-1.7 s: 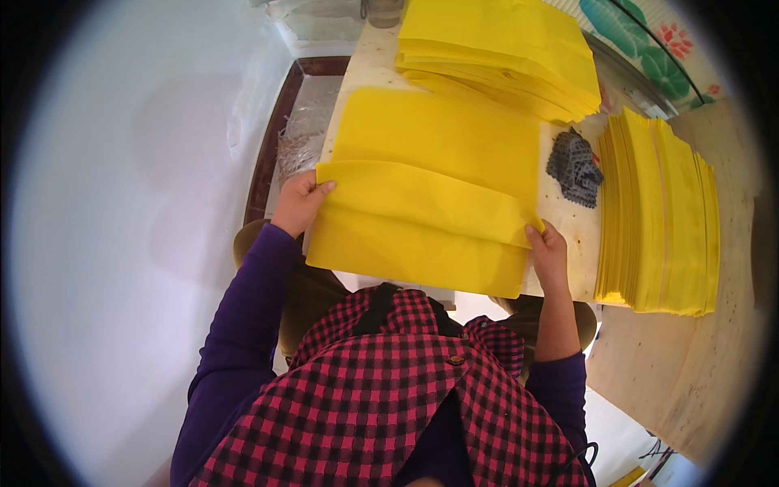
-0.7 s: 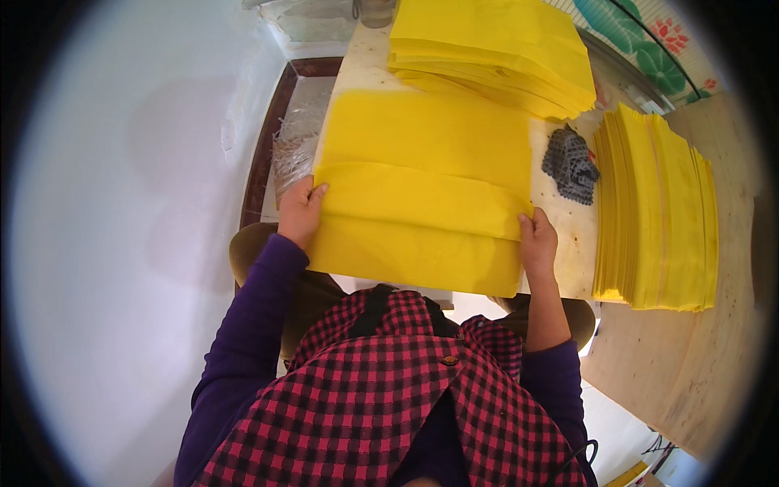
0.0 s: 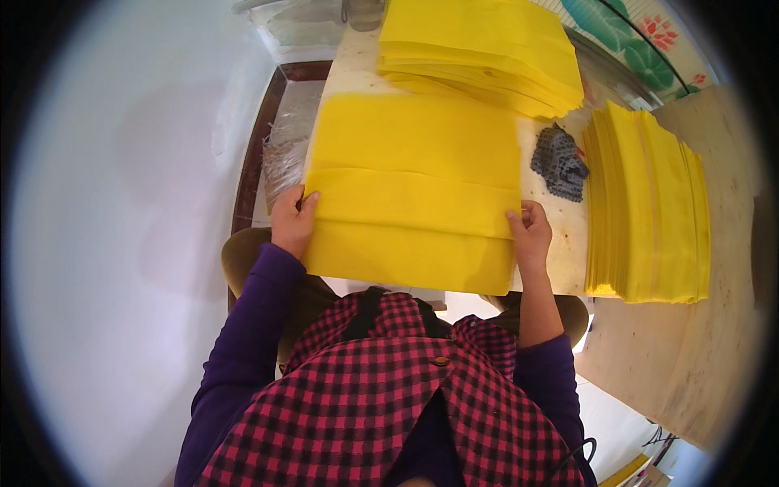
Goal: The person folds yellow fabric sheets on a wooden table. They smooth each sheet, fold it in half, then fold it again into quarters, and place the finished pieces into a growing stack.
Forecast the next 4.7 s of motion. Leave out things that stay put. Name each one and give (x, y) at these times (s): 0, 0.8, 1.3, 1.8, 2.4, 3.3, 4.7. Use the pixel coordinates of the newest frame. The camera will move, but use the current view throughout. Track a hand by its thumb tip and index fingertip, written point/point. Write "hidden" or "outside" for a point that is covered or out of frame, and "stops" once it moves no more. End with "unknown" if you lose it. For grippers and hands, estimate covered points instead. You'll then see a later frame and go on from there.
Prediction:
left hand: (316, 194)/(311, 197) (319, 195)/(313, 190) (319, 197)/(311, 192) (326, 198)/(321, 171) (372, 211)/(349, 175) (353, 216)/(333, 178) (300, 202)/(306, 200)
right hand: (511, 212)/(516, 205) (390, 230)/(403, 182) (432, 220)/(463, 183) (464, 218)/(498, 187) unknown

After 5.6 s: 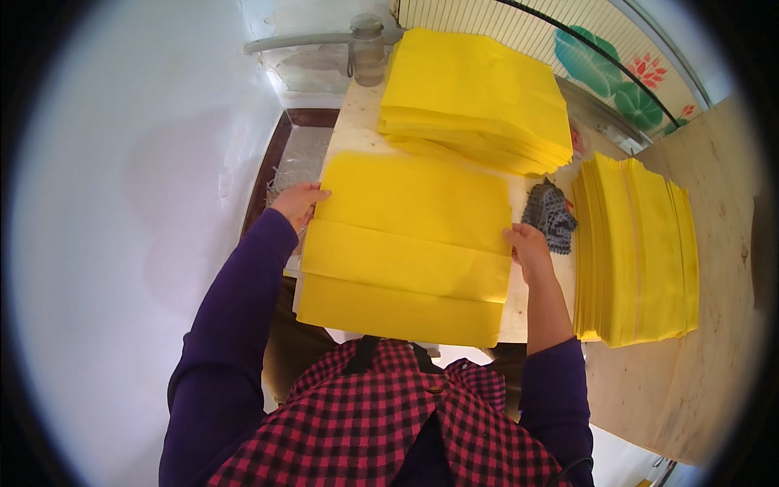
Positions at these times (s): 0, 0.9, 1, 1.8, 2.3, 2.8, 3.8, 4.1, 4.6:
yellow fabric sheet: (411, 223) (413, 225) (413, 225) (410, 241) (411, 243) (410, 244) (405, 240) (404, 242) (410, 246)
left hand: (328, 192)/(332, 191) (330, 183)/(330, 180) (329, 184)/(330, 181) (324, 209)/(324, 207) (325, 219)/(336, 207) (330, 220)/(331, 216) (324, 216)/(327, 214) (292, 201)/(302, 191) (404, 233)/(399, 202)
right hand: (504, 230)/(503, 229) (506, 212)/(506, 209) (506, 214)/(506, 209) (505, 242)/(505, 241) (514, 243)/(509, 240) (519, 238)/(512, 233) (418, 240)/(424, 223) (417, 246)/(425, 226) (420, 253)/(426, 230)

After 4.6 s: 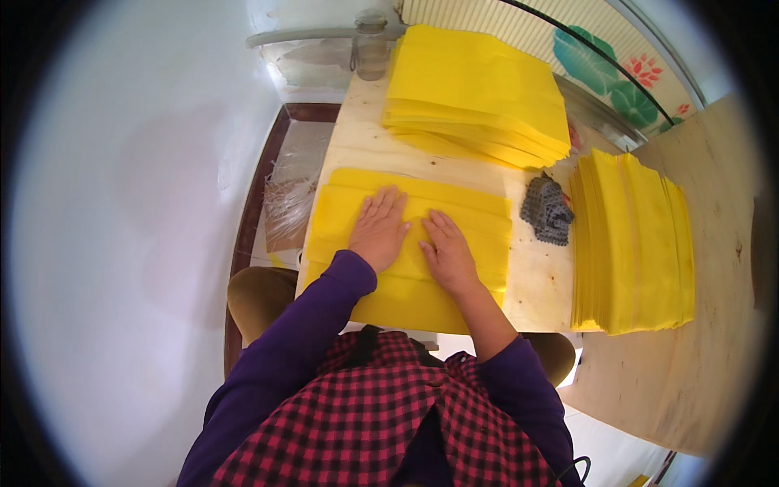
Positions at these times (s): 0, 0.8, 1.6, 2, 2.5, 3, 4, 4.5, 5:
left hand: (406, 223)/(401, 193) (395, 228)/(397, 200) (402, 232)/(403, 203) (403, 233)/(402, 203) (363, 223)/(343, 189) (428, 227)/(417, 189) (360, 211)/(337, 179) (365, 223)/(346, 192) (364, 222)/(346, 192)
right hand: (422, 243)/(427, 221) (405, 223)/(435, 196) (385, 226)/(414, 196) (435, 236)/(470, 211) (450, 236)/(485, 214) (452, 234)/(487, 212) unknown

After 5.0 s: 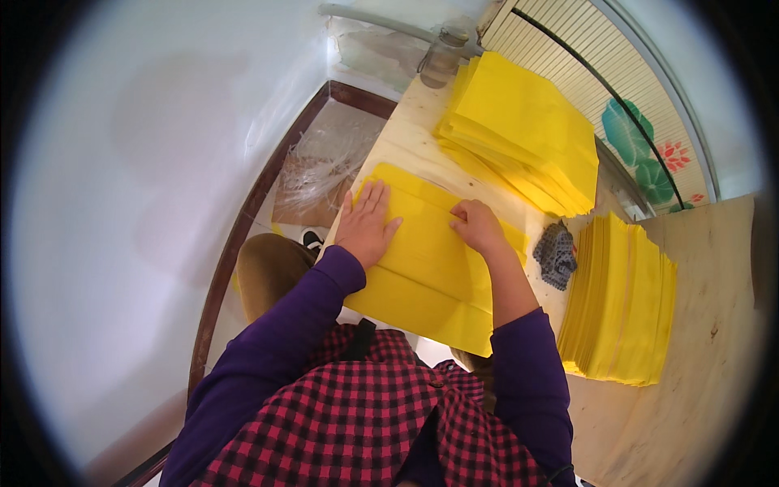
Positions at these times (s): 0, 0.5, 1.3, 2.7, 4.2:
yellow fabric sheet: (426, 246) (431, 253) (535, 217) (440, 276) (666, 349)
left hand: (394, 221)/(384, 187) (376, 204)/(335, 156) (493, 260)/(494, 241) (414, 269)/(425, 264) (680, 297)/(682, 291)
right hand: (452, 224)/(455, 213) (480, 239)/(488, 232) (511, 276)/(513, 258) (487, 331)/(477, 330) (648, 409)/(649, 401)

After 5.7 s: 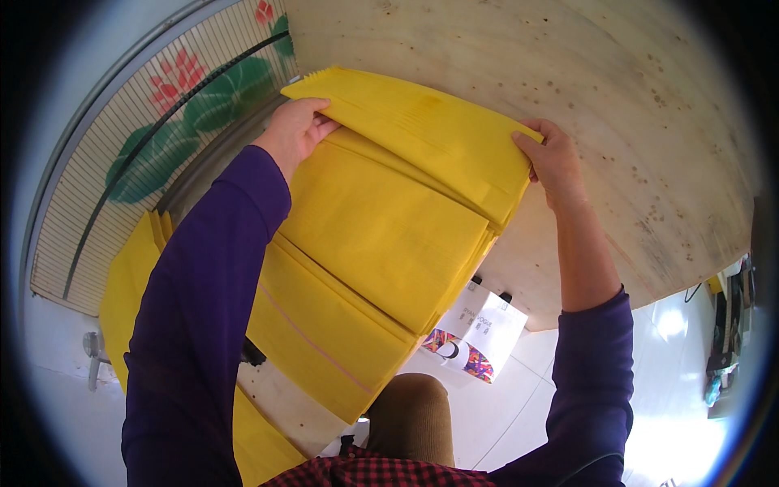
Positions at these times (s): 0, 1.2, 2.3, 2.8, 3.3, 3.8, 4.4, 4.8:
yellow fabric sheet: (426, 134) (432, 106) (443, 97) (429, 114) (446, 132) (445, 134) (422, 141) (418, 136)
left hand: (326, 98)/(330, 93) (148, 417)/(117, 383) (153, 412)/(135, 386) (230, 252)/(240, 195) (448, 78)/(439, 63) (415, 93)/(407, 85) (409, 110)/(404, 99) (417, 93)/(410, 85)
right hand: (515, 134)/(518, 130) (572, 219)/(568, 208) (531, 121)/(525, 119) (518, 161)/(512, 151) (521, 161)/(514, 152) (530, 164)/(525, 144) (460, 136)/(474, 99) (434, 159)/(457, 115)

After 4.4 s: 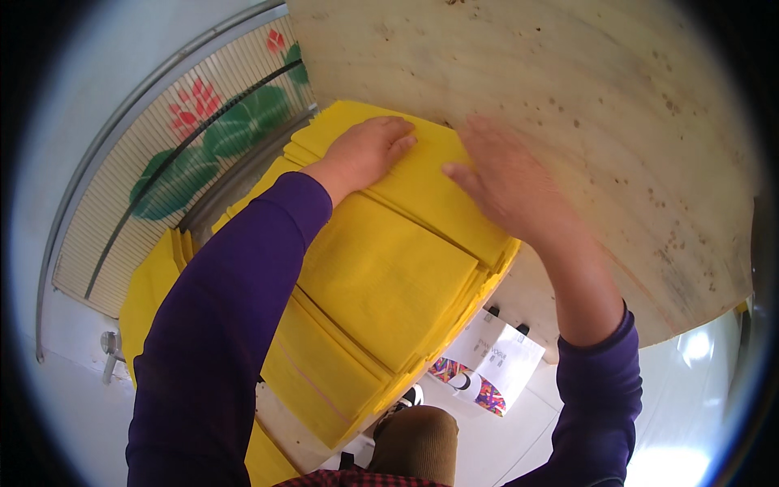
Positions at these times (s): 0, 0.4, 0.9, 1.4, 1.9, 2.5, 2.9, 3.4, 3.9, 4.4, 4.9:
yellow fabric sheet: (420, 173) (419, 167) (414, 180) (415, 180) (409, 170) (372, 175) stops
left hand: (410, 140)/(407, 128) (417, 121)/(413, 113) (418, 130)/(398, 119) (385, 119)/(359, 120) (361, 89)/(342, 89) (177, 97)/(204, 81) (153, 369)/(162, 329) (240, 291)/(249, 274) (238, 302)/(244, 288) (235, 313)/(247, 299) (189, 389)/(199, 362)
right hand: (455, 167)/(473, 126) (433, 190)/(459, 142) (431, 206)/(455, 156) (432, 208)/(459, 158) (435, 202)/(461, 153) (444, 188)/(464, 141) (342, 329)/(349, 249) (330, 340)/(330, 281) (335, 340)/(329, 282) (417, 347)/(425, 294) (450, 420)/(453, 388)

